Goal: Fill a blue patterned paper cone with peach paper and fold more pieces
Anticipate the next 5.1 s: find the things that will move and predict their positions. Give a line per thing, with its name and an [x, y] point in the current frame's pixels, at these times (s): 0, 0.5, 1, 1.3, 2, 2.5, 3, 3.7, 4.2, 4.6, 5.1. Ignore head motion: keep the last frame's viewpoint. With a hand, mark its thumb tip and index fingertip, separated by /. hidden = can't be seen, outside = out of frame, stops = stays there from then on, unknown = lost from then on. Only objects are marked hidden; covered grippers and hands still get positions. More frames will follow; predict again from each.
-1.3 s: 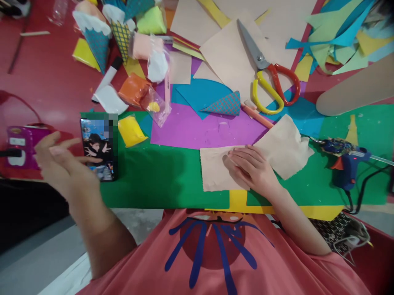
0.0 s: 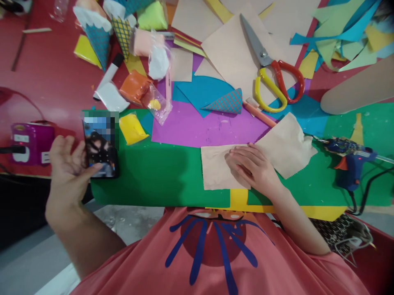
peach tissue paper piece: [223, 168] [223, 168] [224, 164] [227, 161] [229, 144] [227, 131] [219, 131] [232, 139] [230, 136] [227, 136] [228, 131]
left hand: [112, 170]/[62, 136] [112, 171]/[69, 137] [90, 159]/[60, 138] [99, 151]/[111, 151] [229, 136]/[222, 138] [223, 124]/[221, 122] [212, 115]/[203, 125] [227, 136]/[232, 121] [231, 150]/[231, 119] [215, 151]/[219, 124] [220, 165]/[227, 148]
right hand: [236, 164]/[229, 158] [236, 165]/[228, 158] [237, 164]/[229, 157] [246, 155]/[244, 141] [250, 163]/[254, 135] [250, 138]/[248, 121] [240, 126]/[237, 112] [248, 132]/[241, 125] [237, 135]/[233, 128] [249, 140]/[241, 137] [236, 156]/[227, 154]

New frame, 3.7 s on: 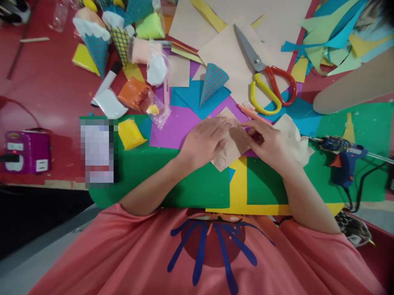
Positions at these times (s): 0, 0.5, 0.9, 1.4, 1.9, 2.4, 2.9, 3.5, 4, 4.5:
peach tissue paper piece: [230, 141] [228, 139] [225, 139] [226, 134] [226, 140] [228, 143] [229, 145] [232, 142] stops
left hand: [225, 138]/[230, 123] [230, 152]/[229, 122] [214, 154]/[217, 127] [219, 168]/[226, 150] [214, 160]/[217, 160] [212, 162]/[214, 162] [216, 148]/[213, 152] [221, 135]/[220, 129] [222, 133]/[220, 126] [222, 132]/[218, 128]
right hand: [246, 134]/[239, 128] [235, 137]/[231, 131] [248, 142]/[239, 139] [235, 158]/[226, 156] [237, 166]/[231, 157] [245, 165]/[239, 163] [242, 158]/[241, 159] [245, 148]/[245, 156] [244, 147]/[248, 157] [243, 146]/[249, 156]

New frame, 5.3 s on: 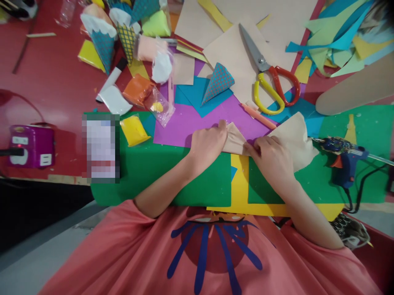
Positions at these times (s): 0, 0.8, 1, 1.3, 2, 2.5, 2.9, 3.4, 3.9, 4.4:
peach tissue paper piece: [234, 140] [232, 140] [230, 140] [226, 130] [239, 123] [239, 123] [235, 118] [234, 114] stops
left hand: [223, 130]/[218, 128] [223, 128]/[224, 125] [228, 128]/[231, 124] [222, 124]/[219, 120] [234, 124]/[221, 129] [232, 123]/[216, 128] [228, 117]/[215, 124] [230, 114]/[217, 122] [233, 110]/[215, 118] [230, 108]/[211, 115]
right hand: [247, 143]/[253, 150] [246, 142]/[245, 145] [248, 136]/[244, 138] [244, 118]/[251, 102] [235, 128]/[233, 122] [237, 128]/[236, 120] [239, 127]/[247, 117] [240, 127]/[240, 124] [246, 123]/[245, 115] [244, 123]/[246, 104]

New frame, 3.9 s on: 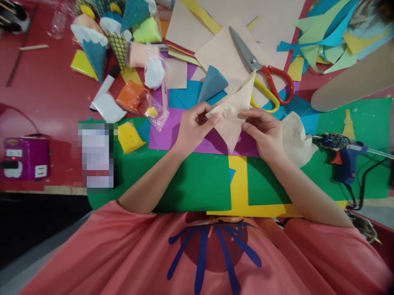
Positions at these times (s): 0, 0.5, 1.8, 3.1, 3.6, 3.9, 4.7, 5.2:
peach tissue paper piece: [231, 114] [231, 114] [223, 146] [220, 128] [225, 120] [230, 123] [241, 121] [239, 140]
left hand: [226, 112]/[210, 120] [223, 110]/[205, 118] [236, 134]/[223, 136] [217, 106]/[211, 115] [205, 99]/[205, 110] [214, 102]/[211, 112] [225, 117]/[216, 124] [230, 138]/[238, 123]
right hand: [241, 124]/[240, 116] [239, 124]/[240, 105] [228, 140]/[236, 145] [236, 127]/[240, 137] [265, 105]/[265, 116] [255, 128]/[238, 112] [249, 118]/[241, 119] [239, 130]/[236, 129]

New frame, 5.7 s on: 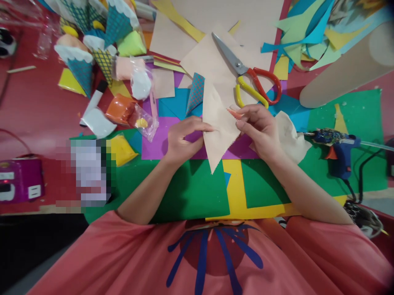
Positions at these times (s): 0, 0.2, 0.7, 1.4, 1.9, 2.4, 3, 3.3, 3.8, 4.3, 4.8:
peach tissue paper piece: [219, 126] [219, 124] [220, 115] [220, 117] [232, 142] [223, 138] [226, 143] [232, 131] [235, 132] [237, 132] [242, 136]
left hand: [210, 131]/[216, 131] [212, 131]/[214, 125] [216, 126]/[213, 130] [215, 124]/[201, 125] [227, 140]/[226, 138] [219, 127]/[214, 134] [221, 133]/[212, 136] [225, 130]/[211, 136] [230, 133]/[221, 139] [225, 133]/[223, 130] [228, 138]/[224, 132]
right hand: [235, 122]/[237, 115] [241, 118]/[235, 118] [230, 131]/[235, 130] [230, 132]/[243, 134] [229, 135]/[229, 123] [234, 130]/[237, 128] [237, 127]/[237, 117] [228, 137]/[225, 124] [224, 139]/[225, 134] [231, 134]/[228, 130] [234, 132]/[233, 134]

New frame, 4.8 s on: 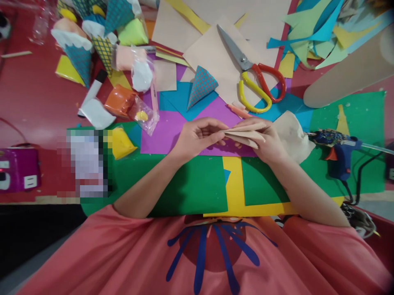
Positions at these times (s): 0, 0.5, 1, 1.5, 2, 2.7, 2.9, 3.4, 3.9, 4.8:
peach tissue paper piece: [244, 134] [239, 139] [232, 134] [230, 132] [232, 133] [232, 131] stops
left hand: [230, 135]/[226, 128] [230, 133]/[226, 134] [231, 135]/[222, 135] [227, 138]/[229, 134] [226, 140]/[236, 136] [226, 136]/[228, 131] [224, 136]/[226, 132] [222, 134]/[221, 133] [222, 139]/[231, 137] [222, 134]/[223, 131]
right hand: [236, 129]/[235, 130] [237, 131]/[239, 139] [227, 136]/[235, 122] [228, 134]/[231, 136] [230, 134]/[231, 133] [229, 133]/[231, 128] [230, 131]/[228, 130] [227, 134]/[229, 133] [235, 128]/[226, 125] [235, 127]/[227, 124]

